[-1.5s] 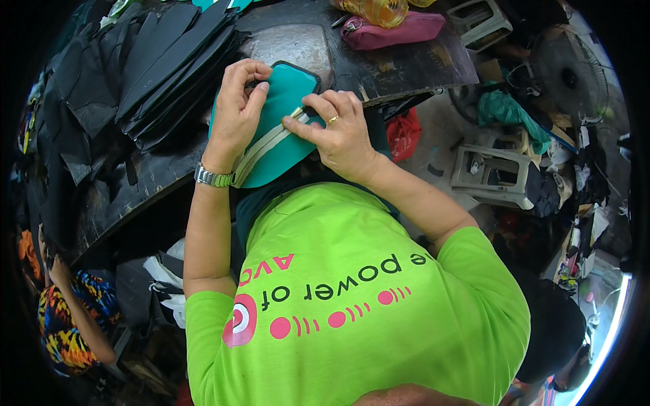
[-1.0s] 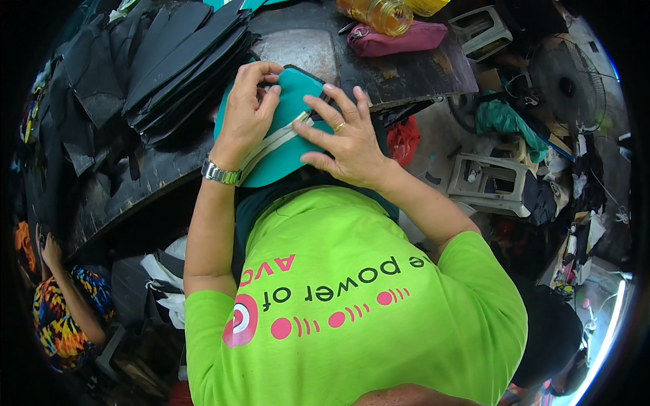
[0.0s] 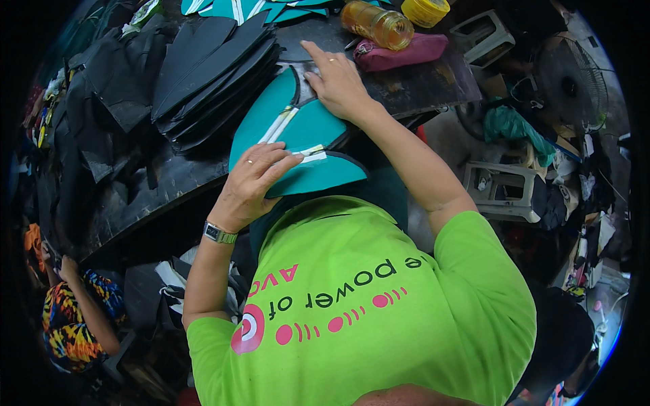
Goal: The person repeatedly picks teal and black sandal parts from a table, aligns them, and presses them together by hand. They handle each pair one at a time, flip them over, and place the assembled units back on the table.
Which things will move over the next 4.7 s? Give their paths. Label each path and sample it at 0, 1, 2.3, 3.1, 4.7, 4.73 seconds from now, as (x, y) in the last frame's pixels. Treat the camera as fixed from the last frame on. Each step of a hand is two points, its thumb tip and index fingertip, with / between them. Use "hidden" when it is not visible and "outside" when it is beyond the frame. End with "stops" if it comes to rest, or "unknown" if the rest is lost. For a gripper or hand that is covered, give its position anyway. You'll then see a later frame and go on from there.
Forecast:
teal and black shoe upper with white tape: (295, 137) (325, 106) outside outside hidden hidden
teal and black shoe upper with white tape: (206, 64) (206, 64) (178, 71) (215, 102) (280, 147) (279, 147)
left hand: (277, 189)/(299, 155) (297, 153)/(316, 121) (196, 108)/(177, 79) (133, 81)/(132, 69) (272, 141)/(256, 124) (271, 142)/(254, 125)
right hand: (304, 75)/(304, 43) (443, 95)/(427, 61) (223, 71)/(255, 24) (401, 61)/(395, 39) (303, 129)/(286, 105) (303, 128)/(286, 103)

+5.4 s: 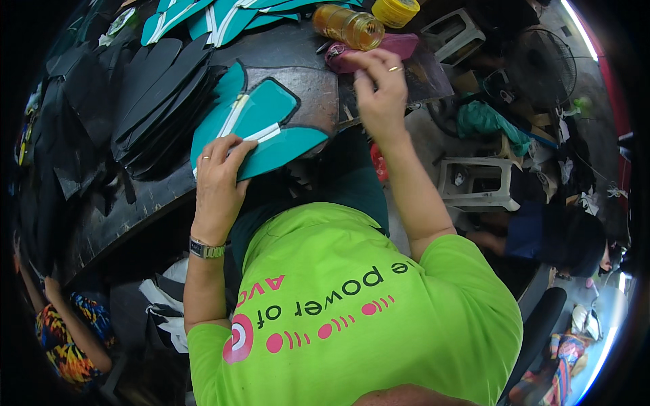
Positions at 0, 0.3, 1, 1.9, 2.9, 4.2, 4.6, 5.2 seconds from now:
teal and black shoe upper with white tape: (254, 124) (253, 123) (250, 127) (246, 140) (191, 22) stops
left hand: (245, 171)/(252, 144) (274, 151)/(266, 124) (279, 127)/(273, 120) (249, 206)/(238, 165) (251, 124)/(242, 93) (350, 219)/(355, 195) (363, 231)/(371, 220) (158, 141)/(141, 115)
right hand: (356, 77)/(347, 60) (376, 66)/(367, 43) (297, 142)/(290, 118) (294, 146)/(276, 128) (288, 88)/(301, 50) (277, 99)/(286, 52) (283, 97)/(292, 50) (264, 88)/(287, 33)

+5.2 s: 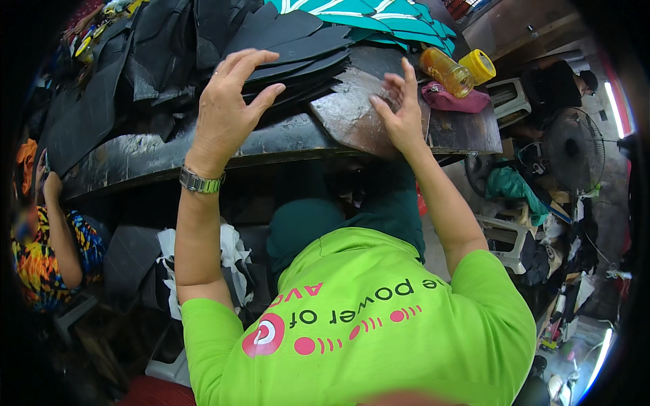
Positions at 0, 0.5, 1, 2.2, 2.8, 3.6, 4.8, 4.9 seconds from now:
teal and black shoe upper with white tape: (284, 43) (278, 49) (273, 52) (361, 135) (354, 138) (351, 130) (346, 118) (345, 118)
left hand: (281, 90)/(277, 59) (263, 90)/(264, 64) (242, 81)/(242, 54) (343, 115)/(343, 105) (358, 110)/(355, 103) (343, 181)/(355, 164) (374, 128)/(374, 122) (373, 126)/(372, 120)
right hand: (373, 94)/(406, 58) (329, 61)/(361, 42) (331, 85)/(382, 54) (416, 122)/(414, 105) (374, 125)/(368, 107) (372, 131)/(358, 115) (390, 145)/(394, 123) (387, 146)/(391, 124)

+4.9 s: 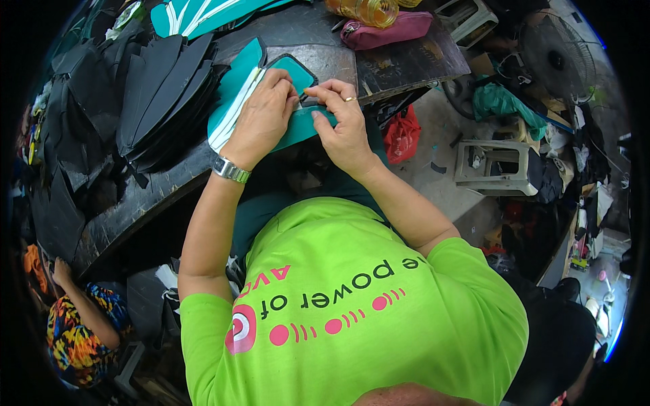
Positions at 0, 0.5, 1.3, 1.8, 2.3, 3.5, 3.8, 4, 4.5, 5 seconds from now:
teal and black shoe upper with white tape: (266, 101) (268, 103) (262, 99) outside outside stops
teal and black shoe upper with white tape: (162, 88) (162, 88) (162, 88) (162, 88) (167, 81) (280, 108) (284, 108) (285, 109) (277, 105) (271, 96)
left hand: (294, 98)/(291, 93) (273, 120)/(266, 107) (244, 147)/(257, 126) outside (176, 116)/(155, 87) (247, 103)/(238, 80) (278, 88)/(275, 72) (275, 93)/(270, 85) (284, 164)/(277, 135) (282, 114)/(277, 95)
right hand: (316, 114)/(309, 90) (309, 121)/(292, 104) (318, 105)/(300, 83) (348, 50)/(368, 17) (396, 45)/(387, 24) (312, 94)/(305, 51) (308, 91)/(294, 57) (304, 91)/(283, 70) (300, 91)/(272, 79) (327, 103)/(318, 68)

